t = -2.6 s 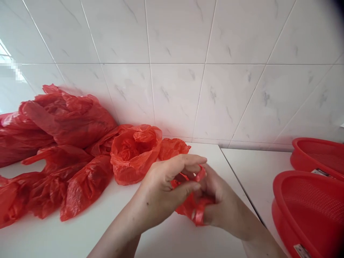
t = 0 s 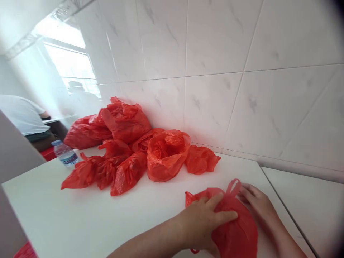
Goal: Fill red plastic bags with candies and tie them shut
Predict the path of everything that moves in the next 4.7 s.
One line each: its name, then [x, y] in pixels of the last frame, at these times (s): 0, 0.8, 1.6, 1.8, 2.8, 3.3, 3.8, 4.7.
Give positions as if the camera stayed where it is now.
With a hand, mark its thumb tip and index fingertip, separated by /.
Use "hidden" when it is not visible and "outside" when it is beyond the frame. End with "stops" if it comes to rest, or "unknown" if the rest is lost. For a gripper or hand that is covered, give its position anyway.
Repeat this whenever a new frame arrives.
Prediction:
red plastic bag with candies: [231, 226] hidden [110, 191] stops
red plastic bag: [202, 160] [202, 160] [202, 160] [205, 159] [226, 183] [252, 194] [224, 188] [224, 192]
right hand: [240, 187]/[236, 185] [236, 189]/[234, 187] [216, 194]/[213, 185] [222, 190]/[218, 183] [223, 181]/[224, 184] unknown

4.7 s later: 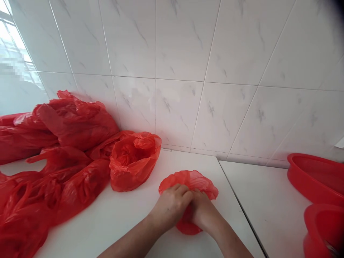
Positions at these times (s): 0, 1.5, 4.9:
red plastic bag: [189, 190] [199, 211] [193, 204]
handful of wrapped candies: hidden outside [274, 180]
left hand: [182, 199]/[189, 204] [182, 210]/[191, 198] [168, 193]/[166, 181]

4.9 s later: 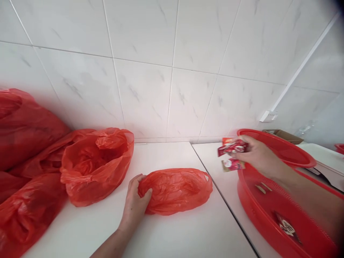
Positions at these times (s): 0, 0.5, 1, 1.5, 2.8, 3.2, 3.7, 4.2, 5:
red plastic bag: [175, 191] [175, 198] [176, 195] [174, 195] [175, 195] [175, 195] [174, 195] [176, 196] [174, 189]
handful of wrapped candies: [232, 153] [170, 194] [170, 193] [170, 193] [170, 193] [170, 193] [170, 193] [170, 193] hidden
few wrapped candies: [286, 226] [286, 226] [286, 226] hidden [240, 175] [182, 191] [182, 191] [182, 191] hidden
left hand: [149, 188]/[145, 177] [148, 188]/[146, 177] [150, 187]/[146, 177] [150, 186]/[144, 177] [151, 188]/[147, 177] [150, 188]/[147, 178] [150, 188]/[146, 177] [150, 189]/[146, 178] [134, 162]/[127, 154]
right hand: [229, 153]/[229, 144] [179, 194]/[172, 179] unknown

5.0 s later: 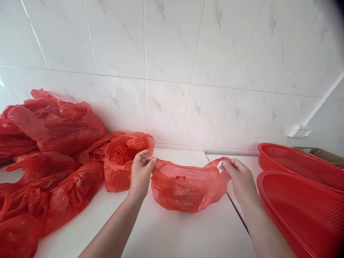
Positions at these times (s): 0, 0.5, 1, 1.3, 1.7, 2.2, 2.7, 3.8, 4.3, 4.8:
red plastic bag: [187, 188] [186, 172] [186, 182] [188, 188] [191, 188] [189, 190] [193, 190] [192, 199] [188, 199] [87, 225]
left hand: [156, 159]/[150, 153] [159, 139]/[149, 126] [170, 153]/[175, 151] [184, 165]/[186, 158] [181, 165]/[186, 168] [180, 165]/[179, 169] [179, 179]/[182, 187] [193, 203]/[195, 182] [179, 201]/[181, 198] [77, 234]/[83, 220]
right hand: [223, 162]/[224, 168] [226, 140]/[223, 139] [200, 151]/[193, 146] [184, 165]/[177, 165] [195, 154]/[182, 158] [190, 166]/[184, 160] [193, 159]/[188, 158] [192, 167]/[192, 174] [185, 173]/[184, 177] [184, 174]/[183, 176]

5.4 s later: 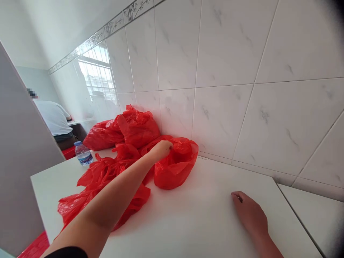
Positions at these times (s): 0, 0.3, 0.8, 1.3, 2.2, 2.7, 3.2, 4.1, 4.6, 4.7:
open red bag of spare bags: [176, 164] [176, 164] [175, 165] [177, 174] [171, 161] stops
red plastic bag: hidden hidden hidden hidden hidden hidden [241, 199] [243, 208] [251, 217] [250, 217]
right hand: [234, 197]/[232, 198] [235, 195]/[232, 198] [230, 191]/[230, 187] [191, 201]/[188, 182] [176, 189]/[178, 174] unknown

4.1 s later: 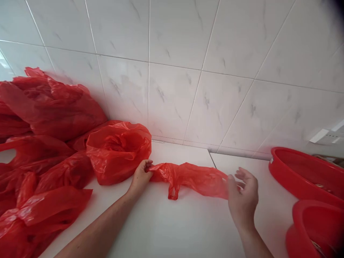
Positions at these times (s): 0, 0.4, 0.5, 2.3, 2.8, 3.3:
red plastic bag: [189, 178] [193, 184] [193, 184] [194, 193] [188, 213] [190, 210]
left hand: [153, 171]/[153, 164] [171, 185]/[174, 173] [176, 191]/[176, 174] [175, 178]/[177, 177] unknown
right hand: [230, 175]/[235, 169] [191, 191]/[186, 181] [191, 194]/[185, 186] [205, 203]/[208, 206] [197, 195]/[195, 197] [201, 198]/[195, 201]

